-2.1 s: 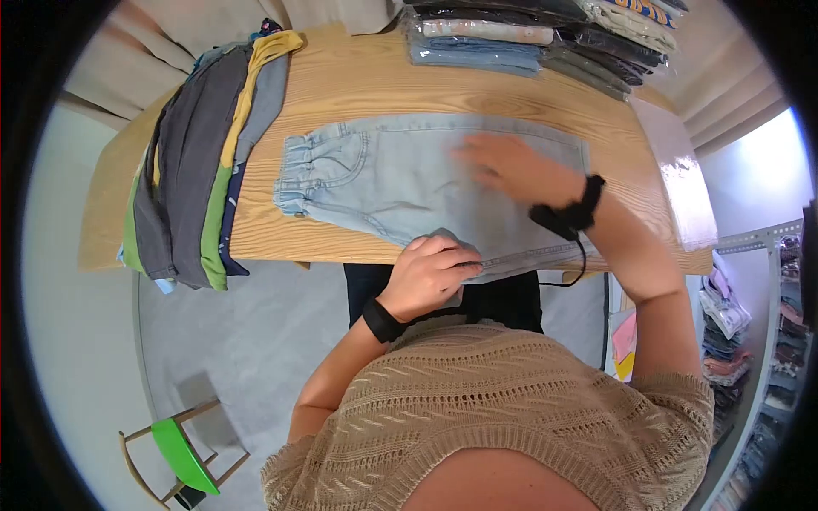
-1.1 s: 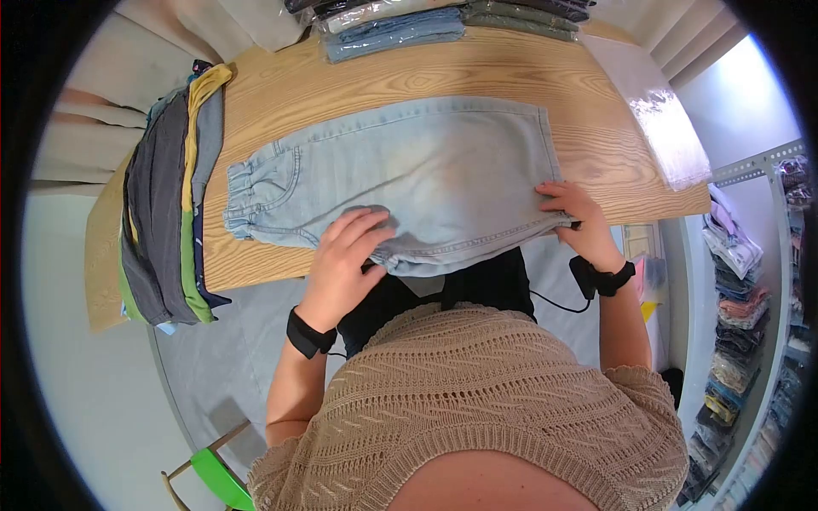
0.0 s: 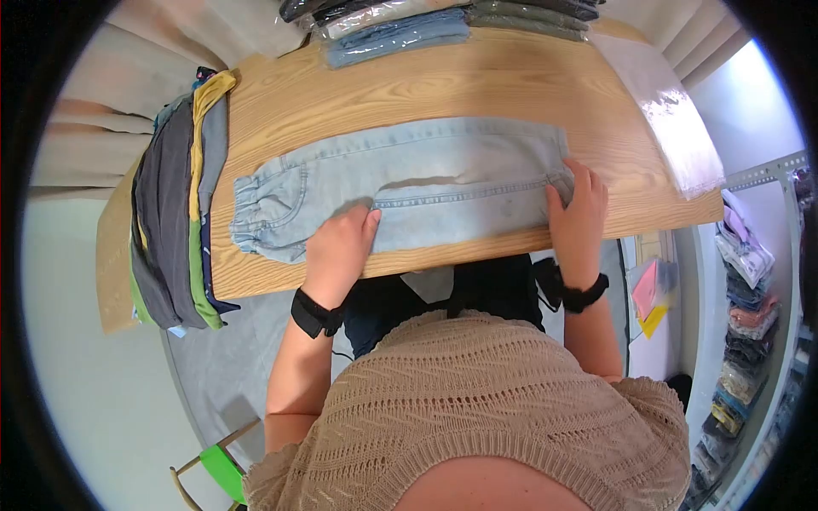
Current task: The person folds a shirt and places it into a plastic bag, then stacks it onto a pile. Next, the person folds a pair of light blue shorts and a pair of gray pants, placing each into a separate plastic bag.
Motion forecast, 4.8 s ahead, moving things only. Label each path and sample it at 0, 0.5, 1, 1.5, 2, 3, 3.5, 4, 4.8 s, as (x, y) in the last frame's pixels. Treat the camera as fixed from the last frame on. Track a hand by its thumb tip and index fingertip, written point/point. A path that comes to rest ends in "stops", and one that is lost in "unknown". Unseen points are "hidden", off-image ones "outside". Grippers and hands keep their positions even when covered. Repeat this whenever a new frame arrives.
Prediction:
light blue denim shorts: (409, 184) (389, 186) (390, 182) (438, 178) (443, 177) (450, 181) (472, 163) (546, 163) (532, 167)
left hand: (377, 214)/(362, 226) (256, 226)/(238, 221) (240, 218)/(244, 217) (399, 212)/(388, 183) (365, 261)/(372, 213) (338, 238)/(339, 233) (439, 157)/(432, 137) (534, 182)/(547, 146) (542, 220)/(554, 184)
right hand: (551, 189)/(564, 166) (412, 246)/(396, 216) (404, 248)/(389, 214) (409, 248)/(405, 222) (426, 219)/(433, 207) (433, 235)/(428, 201) (433, 240)/(463, 192) (522, 202)/(518, 182) (611, 191)/(600, 187)

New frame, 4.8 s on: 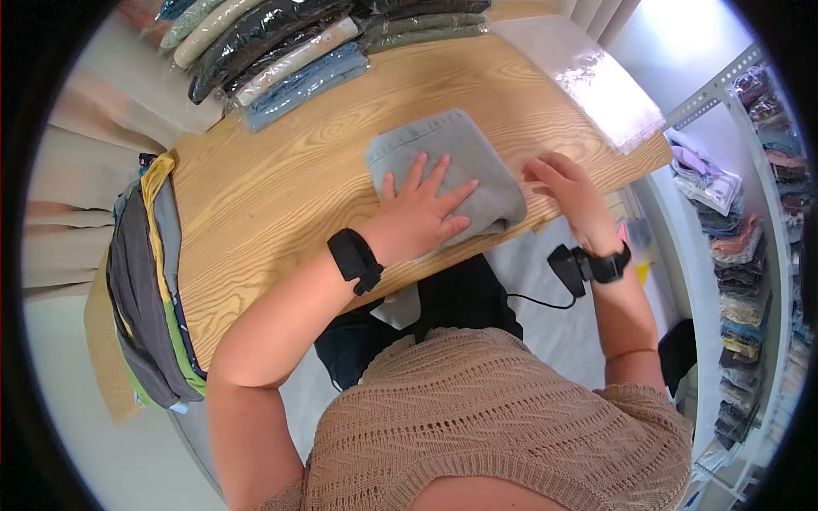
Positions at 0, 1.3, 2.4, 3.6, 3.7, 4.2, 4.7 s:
light blue denim shorts: (445, 176) (437, 180) (437, 180) (433, 185) (433, 185) (420, 190) (413, 195)
clear plastic bag: (585, 79) (587, 69) (290, 233) (248, 255) (256, 259) (251, 270) (250, 269)
left hand: (465, 225)/(470, 185) (320, 290)/(318, 259) (253, 302)/(261, 285) (197, 311)/(186, 297) (193, 312)/(181, 299) (304, 350)/(283, 317) (276, 340)/(253, 301)
right hand: (529, 174)/(519, 173) (584, 98)/(590, 101) (277, 315)/(281, 314) (470, 162)/(484, 154) (466, 171)/(477, 165) (455, 176)/(450, 171) (463, 200)/(444, 185)

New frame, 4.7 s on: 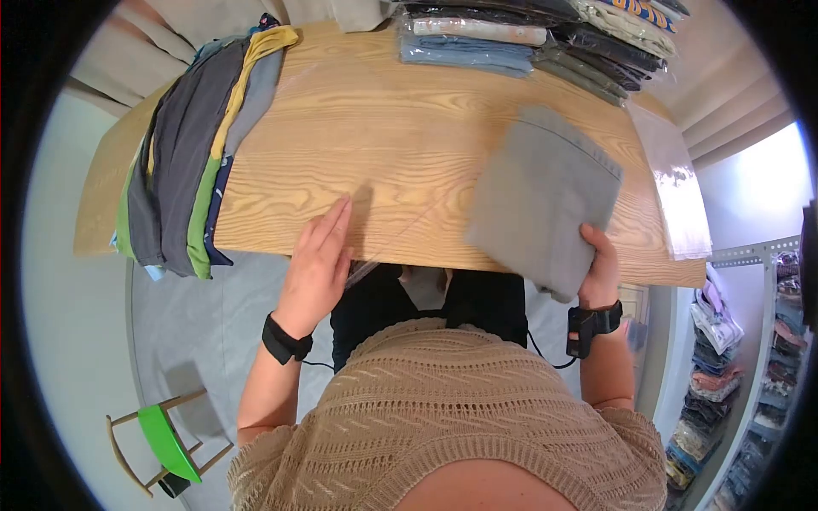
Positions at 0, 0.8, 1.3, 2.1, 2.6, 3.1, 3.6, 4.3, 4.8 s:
light blue denim shorts: (546, 202) (402, 186) (329, 142) (285, 116) (294, 123) (294, 123) (294, 123) (319, 148) (359, 195)
clear plastic bag: (364, 172) (351, 168) (321, 156) (294, 160) (306, 181) (346, 182) (348, 220) (354, 195) (368, 183)
left hand: (343, 255)/(350, 204) (328, 249)/(344, 190) (321, 255)/(337, 195) (316, 287)/(331, 232) (302, 303)/(296, 269) (262, 234)/(280, 251) (255, 277)/(236, 247) (274, 250)/(282, 231) (263, 248)/(288, 261)
right hand: (581, 228)/(564, 208) (436, 190)/(418, 180) (362, 147)/(341, 145) (292, 138)/(288, 132) (337, 246)/(331, 247) (445, 144)/(445, 139) (495, 200)/(485, 165) (446, 180)/(426, 176) (487, 208)/(490, 218)

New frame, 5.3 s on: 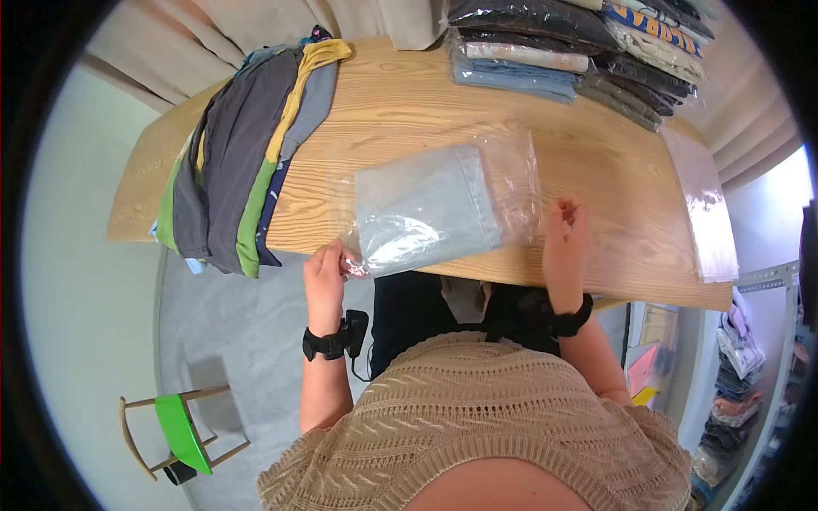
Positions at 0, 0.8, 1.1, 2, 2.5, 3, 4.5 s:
light blue denim shorts: (424, 208) (421, 199) (418, 195) (414, 201) (410, 207) (421, 200) (466, 203)
clear plastic bag: (437, 204) (431, 191) (427, 189) (416, 196) (416, 203) (427, 199) (470, 204)
left hand: (334, 241)/(350, 260) (409, 256)/(407, 193) (409, 258)/(406, 199) (407, 252)/(404, 196) (367, 295)/(376, 246) (340, 254)/(355, 238) (388, 217)/(391, 230)
right hand: (537, 214)/(538, 216) (433, 226)/(424, 186) (431, 229)/(422, 188) (442, 220)/(428, 183) (466, 248)/(452, 211) (518, 241)/(505, 193) (559, 224)/(554, 231)

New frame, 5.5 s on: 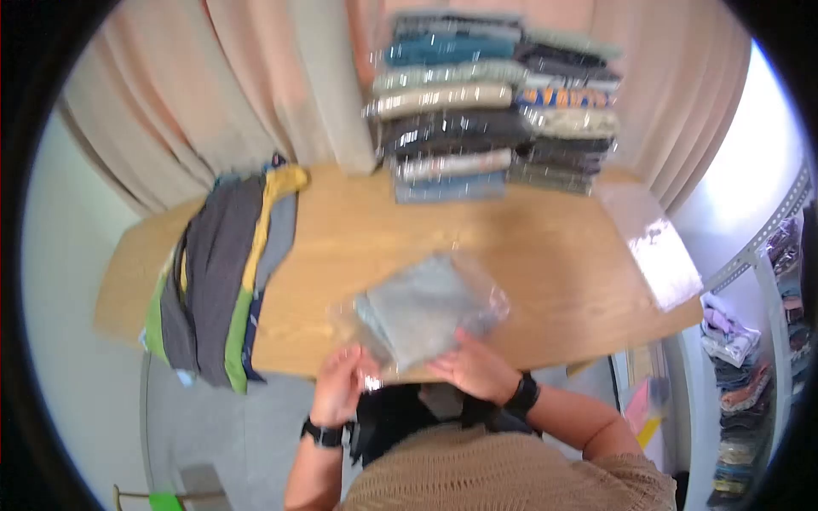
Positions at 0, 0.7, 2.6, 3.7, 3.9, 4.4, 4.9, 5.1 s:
light blue denim shorts: (419, 310) (472, 274) (562, 22) stops
clear plastic bag: (422, 313) (472, 280) (562, 22) stops
dark gray pants: (212, 271) (212, 271) (212, 271) (207, 271) (207, 265) (277, 255) (319, 302) (326, 296)
left hand: (356, 346)/(364, 356) (338, 341)/(356, 354) (363, 358)/(359, 362) (232, 311)/(226, 308) (221, 302)/(219, 303) (365, 290)/(365, 290) (256, 251)/(248, 244) (267, 249)/(248, 246)
right hand: (459, 329)/(430, 340) (510, 289)/(495, 283) (579, 34)/(568, 38) (431, 271)/(430, 274) (431, 272)/(428, 276) (431, 266)/(419, 279) (421, 289)/(409, 284) (421, 294)/(409, 279)

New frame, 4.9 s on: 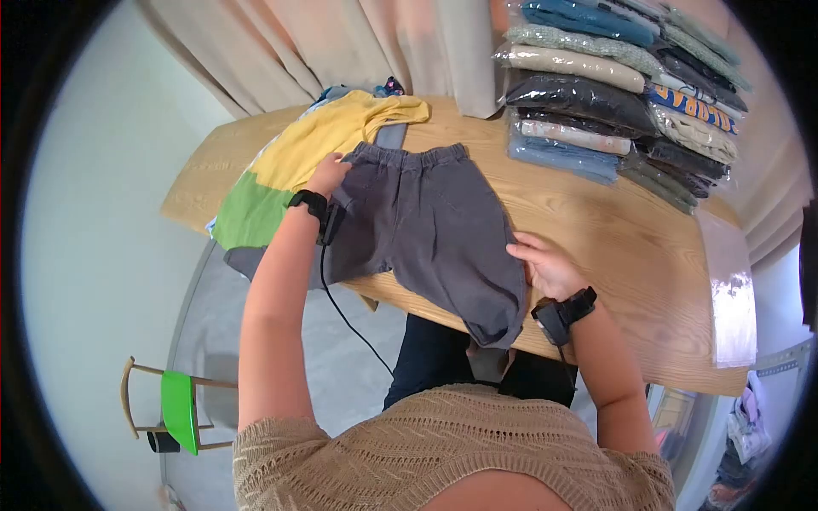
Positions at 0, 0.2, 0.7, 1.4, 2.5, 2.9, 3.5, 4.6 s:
dark gray pants: (403, 230) (413, 225) (477, 256) (716, 510) outside outside outside outside
left hand: (352, 165)/(345, 157) (363, 166)/(344, 160) (463, 169)/(456, 152) unknown
right hand: (512, 247)/(500, 238) (510, 253)/(502, 234) (555, 303)/(546, 266) outside outside outside outside outside

